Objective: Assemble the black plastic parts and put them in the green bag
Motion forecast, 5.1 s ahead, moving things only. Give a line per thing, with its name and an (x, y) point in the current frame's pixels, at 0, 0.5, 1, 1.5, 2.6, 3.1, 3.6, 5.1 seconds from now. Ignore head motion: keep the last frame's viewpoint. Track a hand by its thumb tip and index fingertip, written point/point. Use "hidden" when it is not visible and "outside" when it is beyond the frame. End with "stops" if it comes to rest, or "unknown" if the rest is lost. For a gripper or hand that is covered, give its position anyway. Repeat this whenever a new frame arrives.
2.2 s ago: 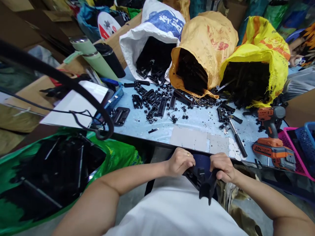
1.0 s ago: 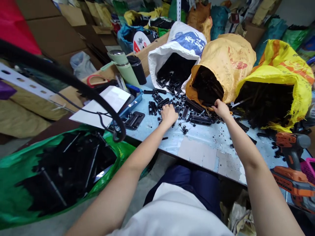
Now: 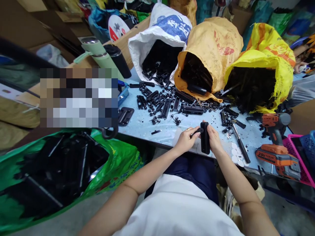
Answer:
black plastic housing: (205, 138) (210, 136) (207, 137) (199, 144) (186, 141) (193, 140) (193, 139) (197, 142)
short black plastic lever: (195, 132) (198, 133) (201, 128) hidden hidden (184, 147) (184, 145) hidden
long black plastic channel: hidden hidden hidden (221, 95) (207, 148) (213, 148) (213, 148) (210, 149)
left hand: (198, 132)/(201, 127) (199, 134)/(202, 128) (200, 131)/(204, 123) (197, 141)/(202, 141) (201, 151)/(199, 142) (177, 124)/(177, 123) (182, 136)/(180, 135) (191, 149)/(195, 141)
right hand: (207, 126)/(200, 121) (205, 135)/(200, 124) (203, 134)/(201, 120) (223, 95)/(222, 91) (206, 150)/(208, 147) (212, 129)/(212, 127) (211, 123)/(208, 121) (206, 152)/(206, 143)

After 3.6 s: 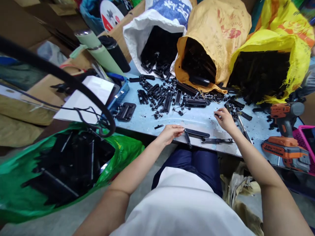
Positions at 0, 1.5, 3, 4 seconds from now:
black plastic housing: (197, 133) (201, 135) (193, 107) (190, 108)
black plastic housing: hidden hidden (203, 79) (205, 124)
left hand: (185, 130)/(183, 129) (195, 142)/(199, 135) (187, 97)/(185, 91) (186, 132)/(186, 132)
right hand: (215, 116)/(212, 114) (210, 146)/(210, 137) (209, 75)/(212, 72) (202, 143)/(201, 134)

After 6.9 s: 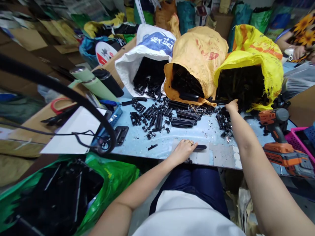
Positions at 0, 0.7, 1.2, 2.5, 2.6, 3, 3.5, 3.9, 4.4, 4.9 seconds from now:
black plastic housing: (197, 147) (187, 146) (187, 147) (192, 147) (192, 147) (193, 146) (192, 147) (197, 145) (201, 182) (196, 151)
short black plastic lever: (188, 159) hidden hidden (185, 155) (185, 155) (184, 154) (185, 155) hidden hidden hidden
long black plastic channel: hidden (208, 157) (209, 154) (214, 150) (214, 150) (214, 150) (208, 151) (210, 150) (214, 177) (216, 150)
left hand: (189, 147)/(196, 143) (195, 148)/(197, 144) (201, 157)/(198, 145) (171, 135)/(174, 134) (173, 138)/(176, 138) (179, 144)/(181, 145) (181, 147)/(183, 143) (200, 149)/(194, 143) (194, 168)/(192, 175) (193, 143)/(185, 146)

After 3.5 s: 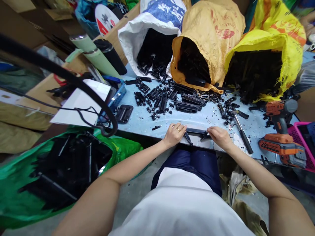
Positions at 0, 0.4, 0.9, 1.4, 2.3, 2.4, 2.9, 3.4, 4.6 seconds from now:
black plastic housing: (196, 132) (201, 131) (204, 160) (199, 135) (209, 171) (207, 162) (188, 116) stops
long black plastic channel: (211, 137) (213, 136) (216, 157) (218, 136) hidden hidden hidden hidden hidden
black plastic housing: hidden hidden hidden hidden hidden hidden (182, 86) (194, 113) (203, 124)
left hand: (185, 131)/(187, 127) (203, 134)/(198, 129) (199, 146)/(196, 154) (197, 127)/(189, 130) unknown
right hand: (208, 132)/(205, 132) (211, 139)/(216, 135) (219, 151)/(215, 159) (196, 139)/(199, 130) (198, 151)/(193, 144) (192, 136)/(192, 128) (184, 89)/(184, 83) (195, 116)/(197, 107) (202, 127)/(198, 117)

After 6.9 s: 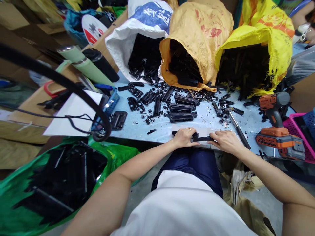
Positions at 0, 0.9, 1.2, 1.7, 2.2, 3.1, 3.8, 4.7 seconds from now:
black plastic housing: (185, 134) (196, 134) (196, 134) (193, 132) (193, 133) (206, 171) (177, 121) (177, 121)
long black plastic channel: (205, 139) (213, 139) (213, 139) (213, 139) (208, 138) hidden hidden hidden
left hand: (200, 145)/(195, 135) (222, 103)/(223, 104) (190, 116)/(189, 113) (181, 133)/(182, 130) (183, 134)/(185, 131) (188, 176)/(203, 158) (159, 105)/(155, 102) (151, 99)/(151, 95)
right hand: (207, 142)/(212, 139) (230, 107)/(229, 107) (224, 107)/(226, 104) (211, 122)/(212, 122) (204, 134)/(202, 135) (186, 149)/(182, 141) (187, 80)/(189, 80) (197, 141)/(194, 137)

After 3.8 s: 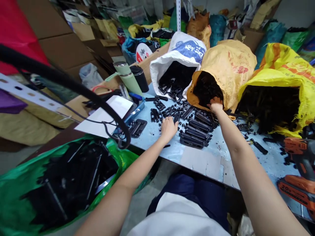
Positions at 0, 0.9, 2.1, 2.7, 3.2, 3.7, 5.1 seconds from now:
black plastic housing: hidden (213, 164) (215, 168) (222, 165) (210, 168) (209, 168) (207, 161)
short black plastic lever: hidden hidden (205, 159) (212, 162) (199, 163) hidden hidden
left hand: (177, 123)/(174, 120) (170, 116)/(171, 112) (206, 161)/(209, 153) (214, 163)/(217, 154) (202, 163)/(202, 152) (205, 167)/(210, 163) (211, 168)/(211, 163)
right hand: (207, 105)/(208, 105) (208, 170)/(205, 165) (217, 158)/(210, 150) (216, 167)/(216, 152) (217, 152)/(217, 145) unknown

